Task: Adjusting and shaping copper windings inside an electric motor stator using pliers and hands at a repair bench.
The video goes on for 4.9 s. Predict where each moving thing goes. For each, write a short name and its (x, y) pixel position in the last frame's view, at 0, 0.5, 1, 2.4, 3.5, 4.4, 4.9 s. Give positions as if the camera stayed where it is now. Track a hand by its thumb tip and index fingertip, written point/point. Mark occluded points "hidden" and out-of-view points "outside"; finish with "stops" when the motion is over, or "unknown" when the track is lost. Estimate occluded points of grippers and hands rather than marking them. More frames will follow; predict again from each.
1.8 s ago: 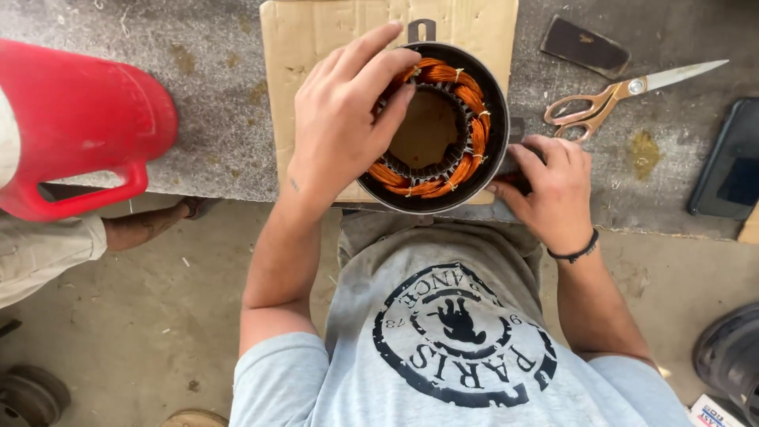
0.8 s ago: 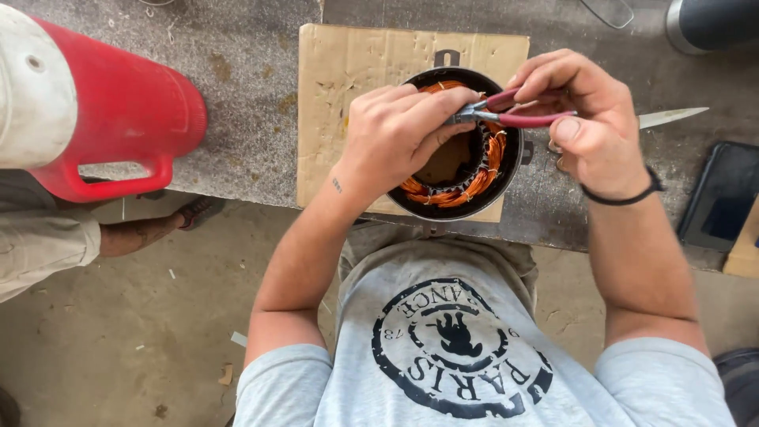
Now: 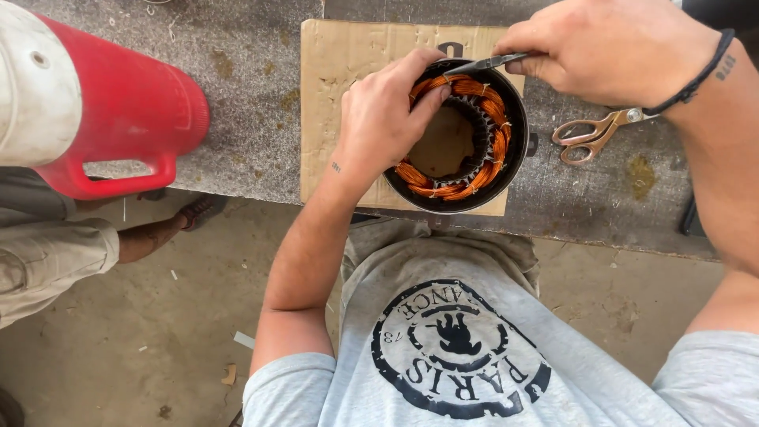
red-handled needle-nose pliers: (498, 62) (492, 61) (484, 59) (486, 64) (493, 61) (518, 41) (547, 56)
left hand: (443, 87)/(439, 58) (442, 90)/(437, 59) (439, 91)/(436, 61) (435, 91)/(434, 62) (442, 84)/(431, 62) (434, 98)/(440, 55) (423, 102)/(443, 61)
right hand: (517, 67)/(502, 49) (514, 57)/(516, 48) (495, 64)/(486, 61) (513, 53)/(531, 53) (498, 75)/(502, 50) (507, 56)/(507, 62) (545, 69)/(538, 52)

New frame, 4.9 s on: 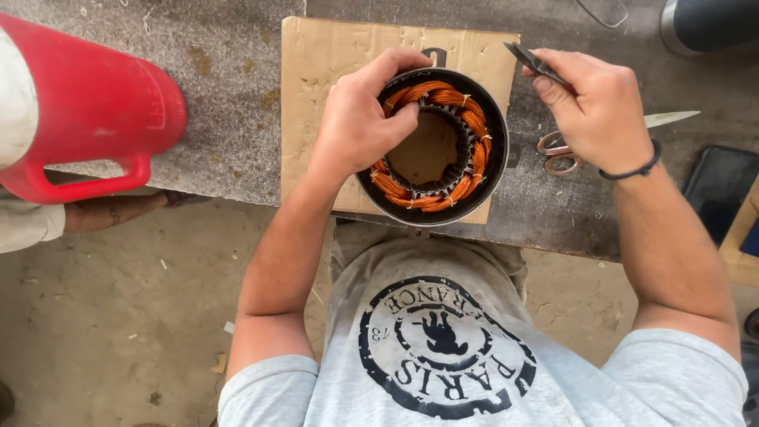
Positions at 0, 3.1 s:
red-handled needle-nose pliers: (536, 64) (515, 97)
left hand: (407, 109)/(427, 67) (422, 111)/(418, 70)
right hand: (533, 78)/(528, 59) (519, 93)/(510, 87)

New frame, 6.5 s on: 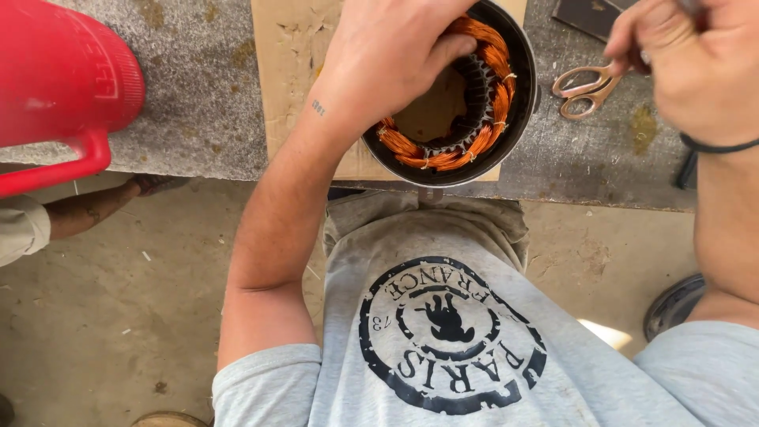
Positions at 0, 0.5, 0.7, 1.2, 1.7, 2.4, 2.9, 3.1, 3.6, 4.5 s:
motor stator with copper windings: hidden hidden (452, 87) (438, 93) (435, 108) (453, 93) (459, 91) (459, 90) (455, 98) (454, 96)
red-handled needle-nose pliers: (676, 14) (552, 41) (583, 39) (538, 48) (527, 39) (509, 24) (504, 41) (498, 56) (497, 59) (503, 56)
right hand: outside/(616, 48) (554, 67)/(546, 35) (588, 56)/(582, 29) (567, 67)/(559, 33) (572, 33)/(563, 67) (577, 56)/(568, 75) (588, 61)/(571, 77) (584, 87)/(559, 93) (575, 85)/(529, 59) (567, 70)/(534, 40)

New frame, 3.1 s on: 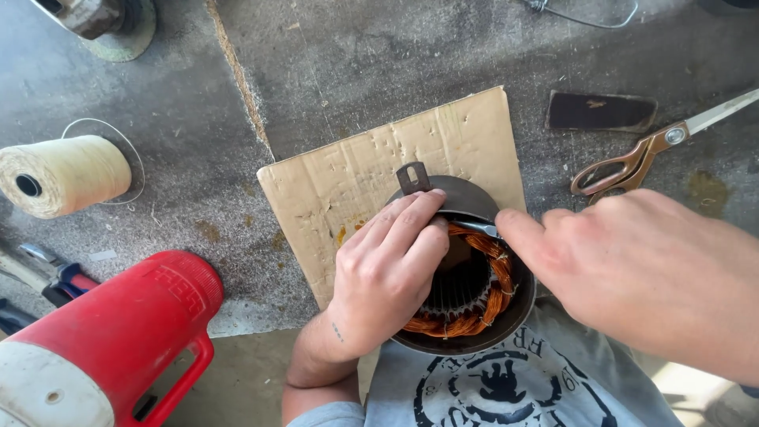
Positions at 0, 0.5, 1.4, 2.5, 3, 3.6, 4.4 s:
right hand: (584, 251)/(557, 262) (575, 245)/(518, 226) (560, 235)/(515, 212) (599, 223)/(573, 236) (583, 227)/(556, 237) (584, 223)/(562, 239) (595, 230)/(573, 247)

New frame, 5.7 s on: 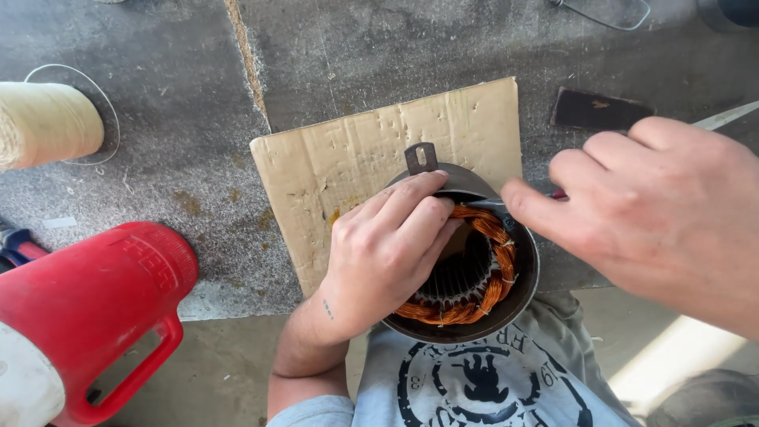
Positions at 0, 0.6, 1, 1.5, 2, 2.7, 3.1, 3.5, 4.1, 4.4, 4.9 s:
red-handled needle-nose pliers: (496, 206) (512, 195) (496, 210) (488, 208) (506, 210) (523, 206) (508, 208) (505, 203) (498, 199) (514, 201) (541, 166)
left hand: (454, 207)/(438, 216) (447, 204)/(448, 209) (452, 206)/(451, 210) (455, 206)/(444, 224) (450, 208)/(444, 224) (455, 211)/(443, 222) (455, 209)/(442, 223) (457, 209)/(445, 225) (454, 209)/(432, 230) (455, 210)/(449, 218) (455, 208)/(444, 220)
right hand: (581, 187)/(524, 186) (606, 186)/(544, 172) (587, 203)/(529, 199) (577, 205)/(540, 209) (566, 203)/(580, 239) (561, 212)/(572, 208) (618, 214)/(599, 235) (612, 209)/(591, 222) (617, 182)/(592, 209) (548, 206)/(583, 214) (552, 184)/(583, 178)

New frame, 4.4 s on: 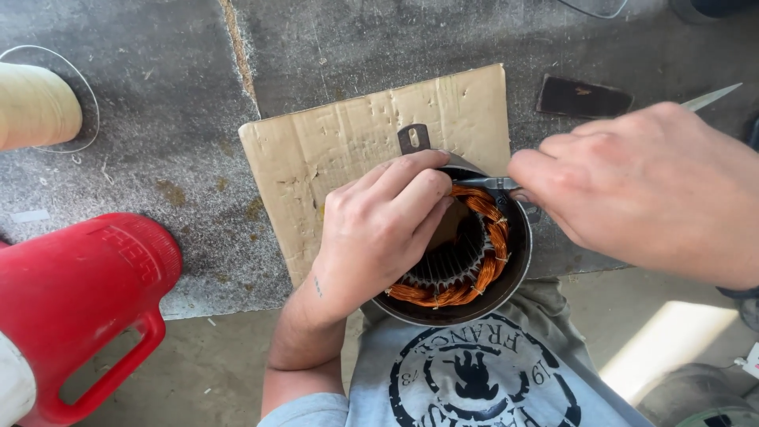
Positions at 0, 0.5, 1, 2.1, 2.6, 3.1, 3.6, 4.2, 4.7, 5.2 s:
motor stator with copper windings: (448, 240) (446, 240) (460, 250) (424, 217) (446, 235) (475, 253) (494, 263) stops
red-handled needle-nose pliers: (498, 183) (523, 147) (515, 243) (509, 303) (557, 289) (595, 250) (555, 218) (529, 211) (528, 206) (531, 205)
cardboard sheet: (384, 178) (384, 178) (384, 178) (384, 178) (401, 227) (426, 253) (455, 264) stops
left hand: (442, 186)/(437, 194) (443, 185)/(432, 196) (488, 248)/(516, 234) (353, 269)/(346, 227) (407, 309)/(380, 279) (450, 336)/(424, 314) (434, 356)/(431, 347) (488, 253)/(491, 252) (491, 249)/(494, 242) (489, 247)/(478, 256)
right hand: (531, 186)/(564, 192) (535, 163)/(563, 157) (529, 245)/(522, 228) (501, 312)/(497, 304) (546, 298)/(533, 285) (594, 273)/(596, 239) (585, 232)/(572, 208) (617, 206)/(582, 210) (587, 200)/(554, 192) (563, 201)/(535, 194)

